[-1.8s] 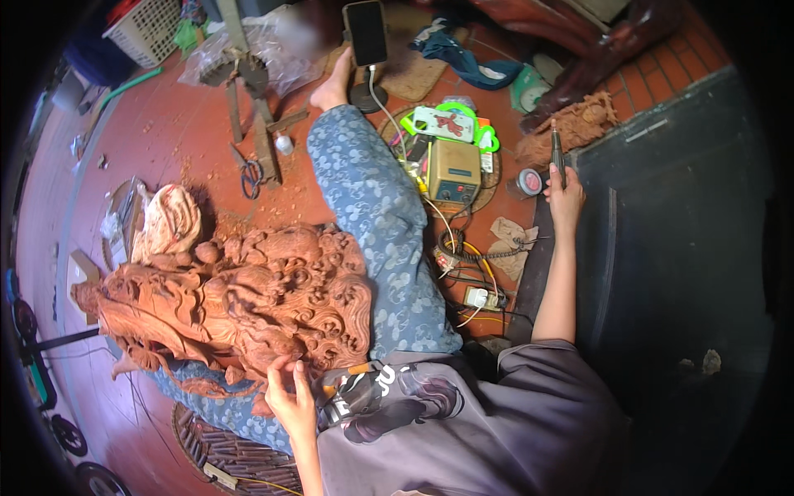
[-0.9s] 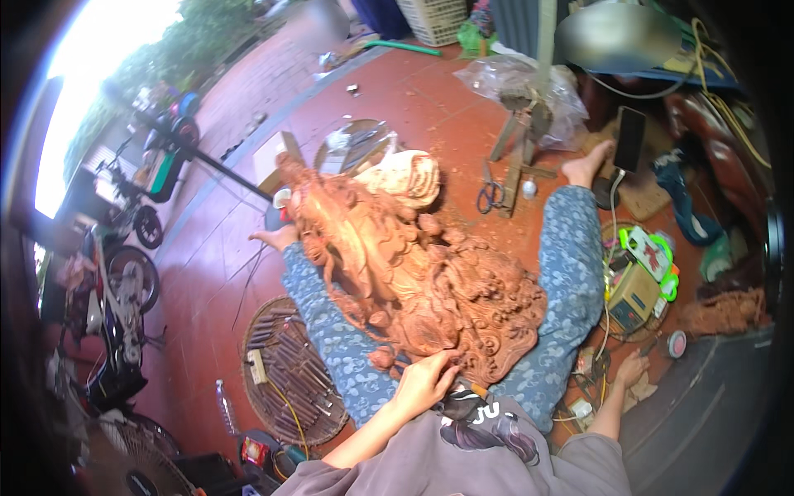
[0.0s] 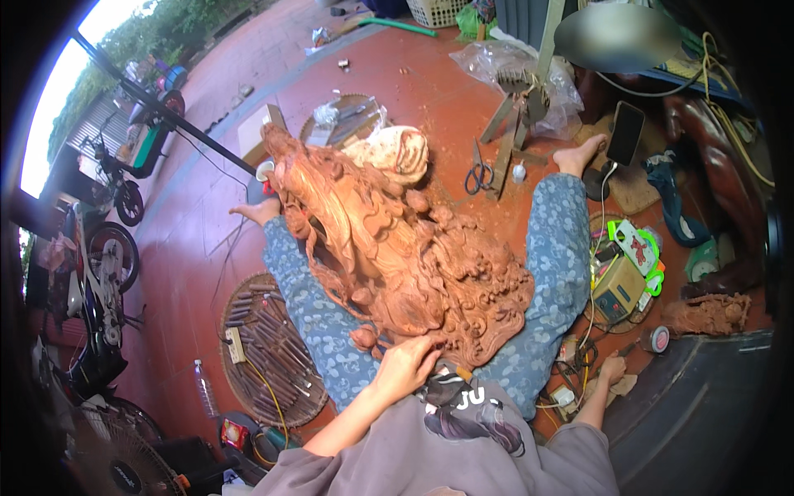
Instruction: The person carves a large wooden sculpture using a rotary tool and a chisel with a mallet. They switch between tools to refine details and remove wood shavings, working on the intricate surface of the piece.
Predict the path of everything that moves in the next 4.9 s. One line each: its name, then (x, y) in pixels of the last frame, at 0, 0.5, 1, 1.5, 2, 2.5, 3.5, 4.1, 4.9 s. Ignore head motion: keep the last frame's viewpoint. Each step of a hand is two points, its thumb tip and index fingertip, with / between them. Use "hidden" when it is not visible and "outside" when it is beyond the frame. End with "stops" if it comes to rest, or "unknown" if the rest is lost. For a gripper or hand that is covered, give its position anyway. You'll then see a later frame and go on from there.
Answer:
long yellow wooden mallet: hidden hidden hidden hidden hidden hidden (612, 299) (573, 345) (569, 341)
left hand: (438, 355)/(440, 340) (429, 351)/(432, 339) (428, 347)/(436, 333) (423, 350)/(425, 337) (418, 349)/(423, 337) (404, 369)/(407, 356) (377, 374)/(378, 363) (298, 401)/(299, 397) (284, 386)/(285, 387)
right hand: (616, 349)/(616, 363) (615, 337)/(622, 339) (579, 379)/(580, 385) (606, 333)/(602, 331) (548, 279)/(545, 278) (550, 275)/(557, 275) (618, 252)/(587, 240) (574, 328)/(566, 311) (570, 324)/(562, 316)

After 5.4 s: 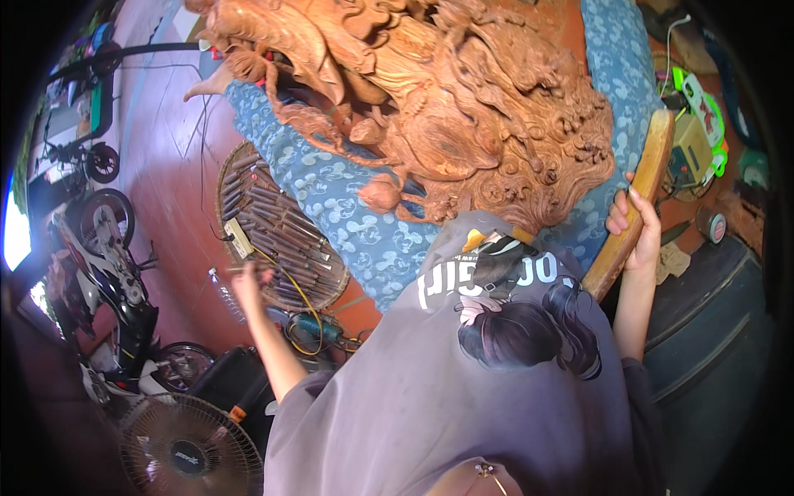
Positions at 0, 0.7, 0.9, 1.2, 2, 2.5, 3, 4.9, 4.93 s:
long yellow wooden mallet: (636, 208) (653, 185) (650, 176) (645, 149) (425, 55) (381, 49) (365, 44) (474, 53) (478, 57)
flat chisel with dark wooden handle: (252, 269) (272, 99) (281, 99) (285, 102) (274, 114) (282, 93) (301, 86) (278, 104) (281, 102)
left hand: (254, 257)/(258, 260) (288, 102)/(271, 82) (311, 102)/(300, 85) (311, 104)/(299, 89) (312, 100)/(302, 78) (310, 90)/(298, 75) (323, 86)/(310, 74) (295, 108)/(266, 87) (302, 106)/(275, 84)
right hand: (637, 192)/(628, 173) (647, 183)/(637, 134) (644, 173)/(628, 125) (624, 181)/(620, 123) (512, 60)/outside (481, 46)/outside (513, 60)/outside (580, 120)/(573, 59) (581, 121)/(573, 62)

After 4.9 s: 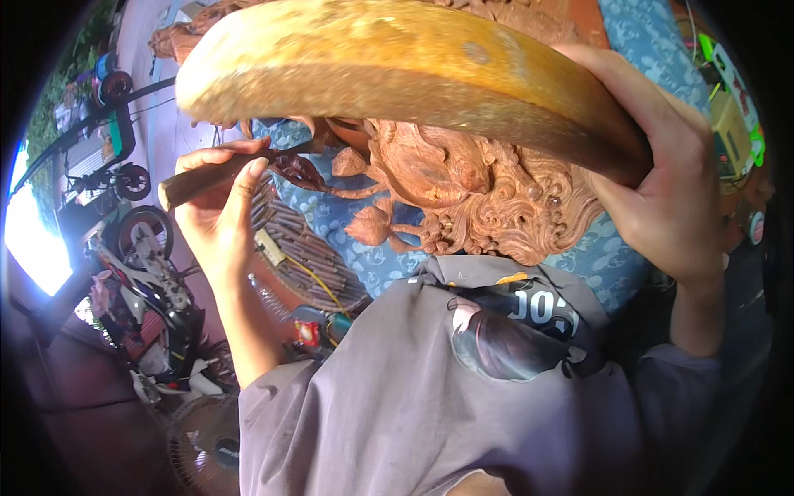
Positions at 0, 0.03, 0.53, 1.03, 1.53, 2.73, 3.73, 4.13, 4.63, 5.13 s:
long yellow wooden mallet: (422, 72) (430, 76) (381, 143) (335, 99) (327, 104) (317, 39) (500, 158) (412, 149) (432, 136) (385, 126)
flat chisel with dark wooden handle: (238, 165) (243, 160) (252, 158) (259, 157) (250, 143) (273, 104) (297, 80) (297, 78) (297, 76) (282, 93)
left hand: (256, 164)/(222, 152) (265, 157)/(233, 144) (243, 178)/(233, 165) (284, 143)/(274, 121) (274, 124)/(253, 97) (286, 104)/(270, 88) (305, 79)/(291, 60) (290, 87)/(278, 61) (310, 84)/(299, 59) (294, 87)/(279, 65)
right hand: (585, 144)/(565, 61) (587, 144)/(567, 64) (544, 128)/(488, 53) (476, 98)/(379, 38) (516, 101)/(427, 10) (490, 82)/outside (528, 301)/(540, 179) (464, 263)/(492, 148) (466, 244)/(476, 147) (448, 236)/(462, 136)

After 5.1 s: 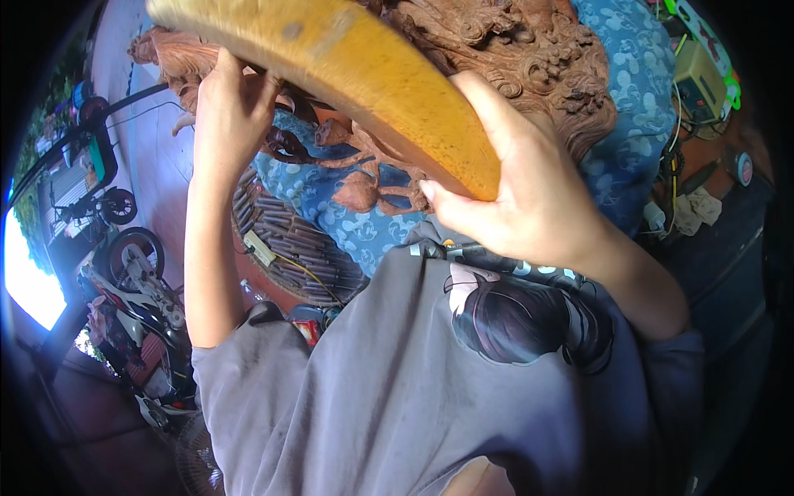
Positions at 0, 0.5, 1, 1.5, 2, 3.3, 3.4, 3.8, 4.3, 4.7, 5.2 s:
long yellow wooden mallet: (366, 81) (378, 77) (402, 87) (366, 108) (347, 97) (377, 91) (377, 92) (400, 102) (402, 79) (370, 111) (245, 118)
flat chisel with dark wooden handle: (261, 74) (274, 65) (231, 104) (238, 122) (253, 104) (269, 115) (271, 120) (260, 118) (245, 116) (238, 140) (247, 127)
left hand: (271, 68)/(256, 48) (279, 68)/(263, 50) (246, 100)/(221, 81) (260, 108)/(247, 100) (272, 99)/(260, 84) (294, 106)/(283, 96) (294, 107)/(282, 96) (299, 104)/(287, 95) (261, 112)/(245, 98) (261, 119)/(252, 102) (267, 121)/(261, 105)
right hand: (442, 183)/(442, 83) (434, 186)/(438, 92) (470, 205)/(468, 88) (490, 190)/(463, 110) (478, 140)/(449, 64) (500, 124)/(477, 68) (506, 127)/(486, 72) (526, 123)/(511, 75) (539, 104)/(520, 49) (523, 108)/(474, 42) (443, 40)/outside

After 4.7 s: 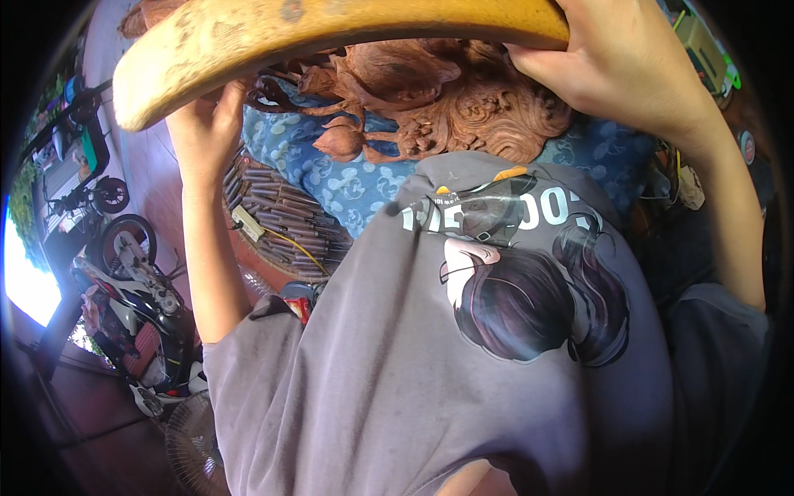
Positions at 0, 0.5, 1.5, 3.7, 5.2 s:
long yellow wooden mallet: (347, 22) (216, 42) (206, 39) hidden hidden
flat chisel with dark wooden handle: (217, 94) (227, 78) (230, 73) hidden (253, 43)
left hand: (241, 71)/(233, 56) (247, 72)/(241, 56) (251, 72)/(241, 55) (272, 71)/(263, 51) (273, 42)/(260, 34)
right hand: (516, 23)/outside outside outside unknown

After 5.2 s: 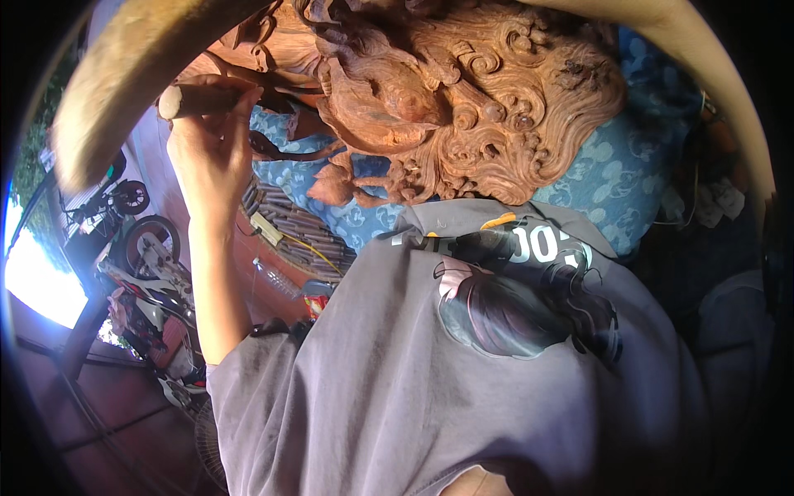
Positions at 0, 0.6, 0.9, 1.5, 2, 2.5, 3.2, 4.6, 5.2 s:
long yellow wooden mallet: hidden (268, 3) (256, 1) outside (311, 324) (303, 302) (389, 194) (589, 153) (552, 154)
flat chisel with dark wooden handle: (230, 99) (237, 103) (242, 98) (158, 171) (194, 179) (157, 143) (258, 276) hidden hidden
left hand: (249, 95)/(234, 88) (256, 106)/(241, 93) (263, 98)/(251, 88) (200, 144)/(165, 141) (220, 164)/(187, 162) (164, 135)/(141, 126) (250, 274)/(261, 275) (309, 274)/(312, 271) (348, 236)/(349, 232)

